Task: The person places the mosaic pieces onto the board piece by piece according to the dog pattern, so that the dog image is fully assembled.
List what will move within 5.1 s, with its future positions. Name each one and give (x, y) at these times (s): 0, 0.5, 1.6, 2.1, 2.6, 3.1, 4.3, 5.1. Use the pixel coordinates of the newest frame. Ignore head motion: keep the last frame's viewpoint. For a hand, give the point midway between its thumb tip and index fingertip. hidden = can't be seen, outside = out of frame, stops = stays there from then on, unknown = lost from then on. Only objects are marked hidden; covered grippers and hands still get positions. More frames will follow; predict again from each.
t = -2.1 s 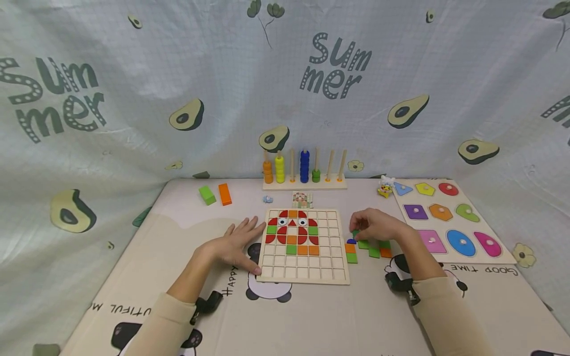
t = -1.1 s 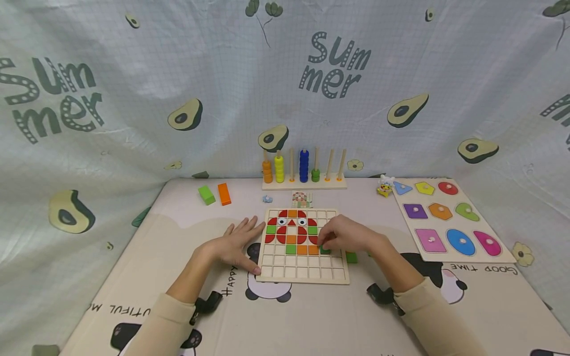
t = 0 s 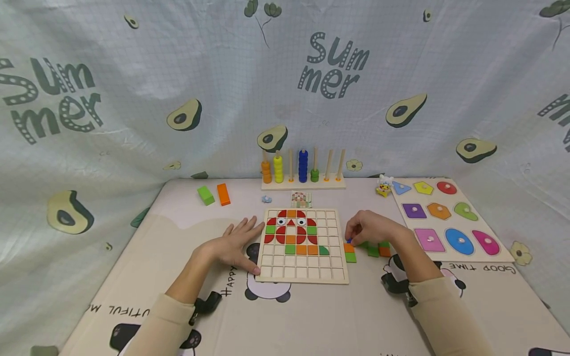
blue semicircle tile: (349, 241) (353, 238) (334, 251) stops
green square tile: (383, 244) (383, 244) (383, 244) (383, 244) (383, 244) (383, 244) (343, 225) (291, 260)
right hand: (346, 243) (349, 240) (329, 253) (328, 252) (330, 249) (362, 226) (339, 227) (287, 262)

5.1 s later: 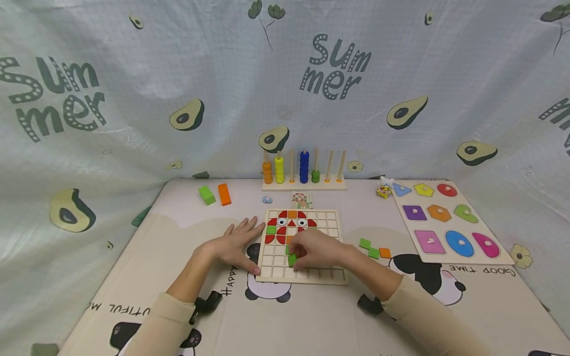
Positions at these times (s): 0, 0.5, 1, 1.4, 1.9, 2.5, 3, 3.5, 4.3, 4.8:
orange square tile: (350, 248) (350, 248) (350, 248) (350, 248) (350, 249) (346, 238) (303, 253) (302, 261) stops
right hand: (288, 262) (285, 263) (287, 263) (312, 237) (345, 248) (340, 240) (300, 254) (296, 260) (355, 220) (378, 250)

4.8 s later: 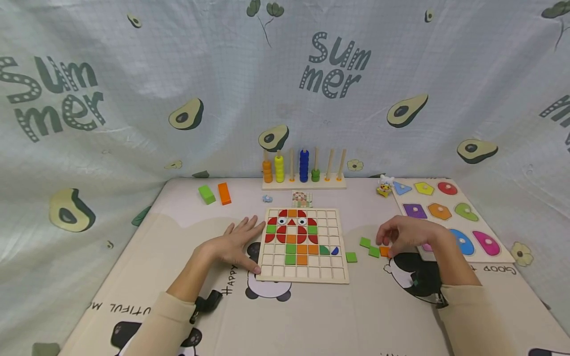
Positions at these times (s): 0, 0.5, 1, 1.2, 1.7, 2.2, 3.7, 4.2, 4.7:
orange square tile: (385, 251) (382, 243) (331, 243) (315, 259) stops
green square tile: (351, 257) (351, 257) (351, 257) hidden hidden hidden (350, 254) (339, 244) (325, 259)
right hand: (379, 249) (376, 243) (328, 244) (311, 260) (309, 262) (311, 259) (348, 257) (334, 247) (318, 258)

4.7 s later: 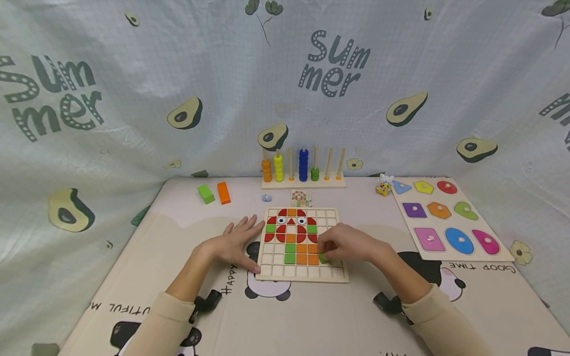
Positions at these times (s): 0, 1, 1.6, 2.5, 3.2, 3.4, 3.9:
green square tile: hidden hidden (362, 240) (323, 238) (290, 267) stops
right hand: (318, 257) (327, 244) (357, 241) (317, 238) (283, 266) stops

